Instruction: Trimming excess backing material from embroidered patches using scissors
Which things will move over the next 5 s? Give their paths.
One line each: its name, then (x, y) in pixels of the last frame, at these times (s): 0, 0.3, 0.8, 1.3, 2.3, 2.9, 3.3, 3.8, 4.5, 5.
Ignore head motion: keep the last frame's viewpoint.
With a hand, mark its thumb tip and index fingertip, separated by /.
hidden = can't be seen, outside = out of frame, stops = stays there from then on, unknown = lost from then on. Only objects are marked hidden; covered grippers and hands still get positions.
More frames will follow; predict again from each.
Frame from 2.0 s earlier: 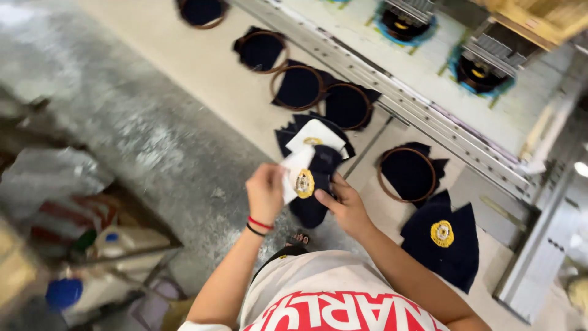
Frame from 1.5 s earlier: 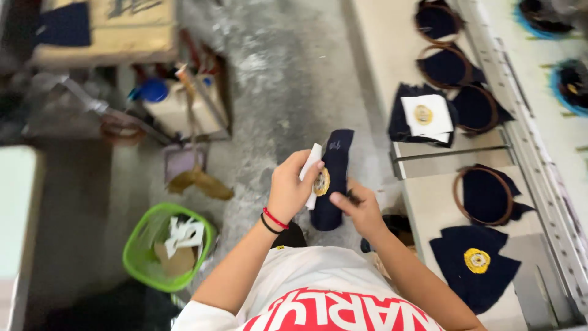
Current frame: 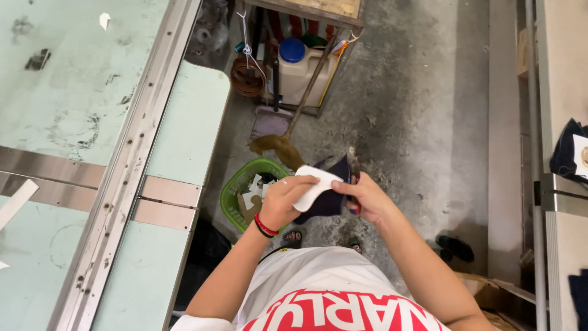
navy fabric panel with gold embroidered badge: (325, 195) (316, 194) (346, 176) (359, 198) (359, 183) (355, 183) (357, 187) (355, 190) stops
white backing sheet: (315, 184) (275, 157) (263, 172) (258, 197) (273, 188) stops
red and blue thread snips: (354, 195) (350, 194) (375, 197) (392, 216) (403, 196) (371, 193) (378, 191) (375, 193) (373, 192) (368, 195)
left hand: (313, 191)/(318, 189) (272, 155)/(272, 156) (258, 164)/(256, 166) (254, 192)/(244, 191) (341, 183)/(341, 184) (341, 189)/(340, 190) stops
right hand: (337, 179)/(341, 183) (323, 199)/(331, 193) (363, 178)/(367, 186) (378, 195)/(386, 205) (392, 189)/(401, 192) (366, 196)/(370, 191) (372, 196)/(376, 185) (372, 194)/(374, 183) (368, 195)/(371, 183) (366, 198)/(369, 188)

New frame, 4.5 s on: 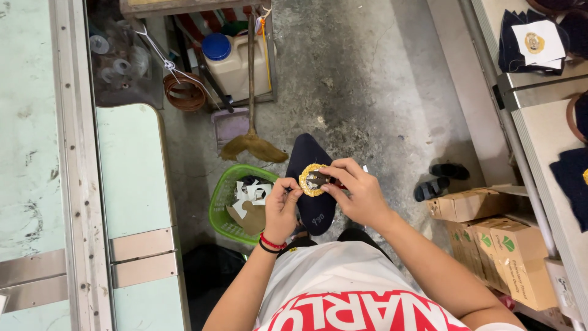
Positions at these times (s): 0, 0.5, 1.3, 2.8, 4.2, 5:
navy fabric panel with gold embroidered badge: (311, 181) (313, 183) (320, 174) (317, 177) (467, 130) outside
red and blue thread snips: (327, 179) (322, 185) (354, 169) (351, 168) (539, 163) outside
left hand: (298, 187)/(297, 188) (300, 187)/(299, 189) (290, 182)/(291, 184) (273, 175)/(276, 179) (465, 114)/(467, 126) outside
right hand: (324, 183)/(322, 171) (322, 188)/(321, 178) (329, 172)/(332, 169) (330, 180)/(329, 175) (541, 164)/(544, 130) outside

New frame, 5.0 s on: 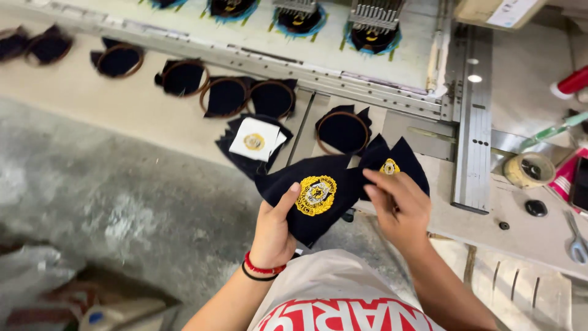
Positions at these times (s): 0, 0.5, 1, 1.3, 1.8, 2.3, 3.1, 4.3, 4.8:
navy fabric panel with gold embroidered badge: (312, 196) (294, 139) (310, 126) (319, 120) (330, 126) (342, 134) (344, 136) (347, 138) (350, 144)
red and blue thread snips: (328, 222) (332, 148) (349, 126) (372, 123) (362, 139) (381, 143) (376, 140) (385, 142) (384, 143)
left hand: (303, 179)/(306, 175) (290, 138)/(300, 126) (305, 118)/(315, 108) (314, 115)/(322, 104) (326, 122)/(331, 111) (339, 130)/(344, 120) (341, 130)/(348, 118) (344, 133)/(352, 120) (347, 141)/(355, 130)
right hand: (361, 193)/(358, 178) (330, 157)/(333, 130) (338, 134)/(354, 110) (358, 132)/(376, 124) (357, 146)/(372, 136) (373, 150)/(389, 140) (373, 144)/(386, 136) (381, 149)/(393, 140) (381, 149)/(396, 137)

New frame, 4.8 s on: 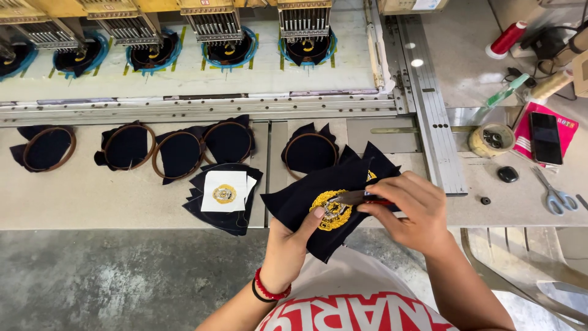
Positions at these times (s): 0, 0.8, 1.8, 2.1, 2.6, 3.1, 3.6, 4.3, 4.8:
red and blue thread snips: (358, 198) (354, 202) (357, 197) (357, 197) (360, 195) (356, 199) (350, 202) (348, 207) (363, 203)
left hand: (321, 209)/(326, 188) (321, 207)/(330, 192) (324, 203)/(333, 191) (324, 203)/(332, 190) (315, 199)/(307, 230) (315, 201)/(328, 210) (315, 202)/(325, 188) (318, 206)/(327, 187) (313, 207)/(319, 187)
right hand: (357, 204)/(368, 190) (354, 206)/(364, 197) (356, 203)/(367, 191) (356, 201)/(368, 192) (357, 200)/(370, 188) (347, 208)/(360, 194) (344, 208)/(358, 196) (347, 213)/(359, 204) (356, 212)/(369, 201)

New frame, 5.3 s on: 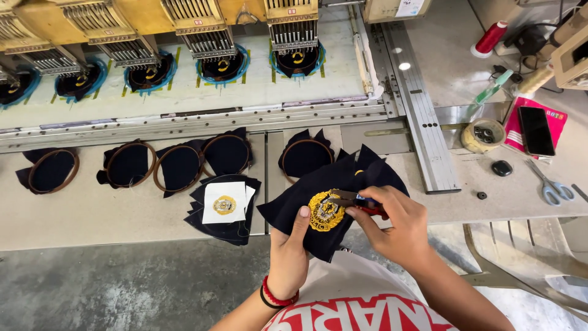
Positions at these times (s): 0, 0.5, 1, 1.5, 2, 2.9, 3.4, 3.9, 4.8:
navy fabric panel with gold embroidered badge: (320, 209) (320, 203) (322, 201) (321, 202) (317, 211) (323, 219) (325, 222) (321, 222) (295, 178)
red and blue thread snips: (354, 200) (357, 192) (353, 194) (353, 188) (353, 199) (349, 206) (352, 200) (349, 206) hidden
left hand: (303, 209)/(308, 191) (304, 203)/(306, 187) (303, 203)/(304, 185) (302, 201)/(308, 184) (302, 200)/(296, 217) (309, 210)/(317, 212) (313, 213)/(317, 219) (308, 211)/(318, 210) (276, 179)/(300, 163)
right hand: (348, 208)/(362, 196) (351, 199)/(363, 188) (346, 201)/(357, 189) (354, 196)/(362, 188) (356, 204)/(366, 192) (357, 205)/(365, 195) (358, 207)/(364, 195) (355, 210)/(361, 196) (361, 170)/(347, 158)

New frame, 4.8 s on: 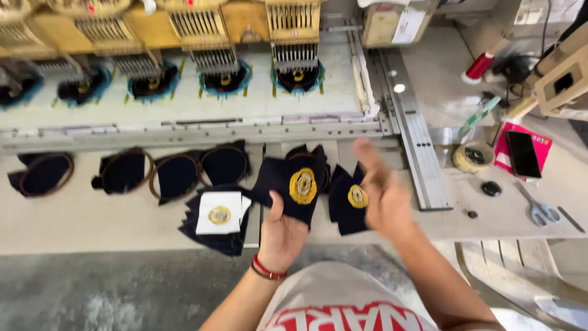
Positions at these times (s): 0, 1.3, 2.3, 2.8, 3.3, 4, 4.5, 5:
navy fabric panel with gold embroidered badge: (294, 187) (310, 200) (312, 200) (315, 203) (314, 211) (317, 212) (304, 201) (307, 201)
red and blue thread snips: hidden (352, 205) (342, 196) (330, 198) (342, 195) (341, 204) (349, 192) (329, 200)
left hand: (276, 187)/(300, 172) (298, 212)/(297, 186) (299, 206)/(295, 180) (304, 207)/(313, 190) (305, 211)/(298, 232) (312, 214)/(318, 226) (286, 200)/(294, 180) (289, 202)/(295, 180)
right hand: (360, 181)/(346, 170) (338, 205)/(333, 192) (349, 205)/(346, 176) (337, 200)/(341, 189) (347, 199)/(348, 184) (348, 205)/(346, 190) (352, 199)/(355, 184) (336, 207)/(338, 193)

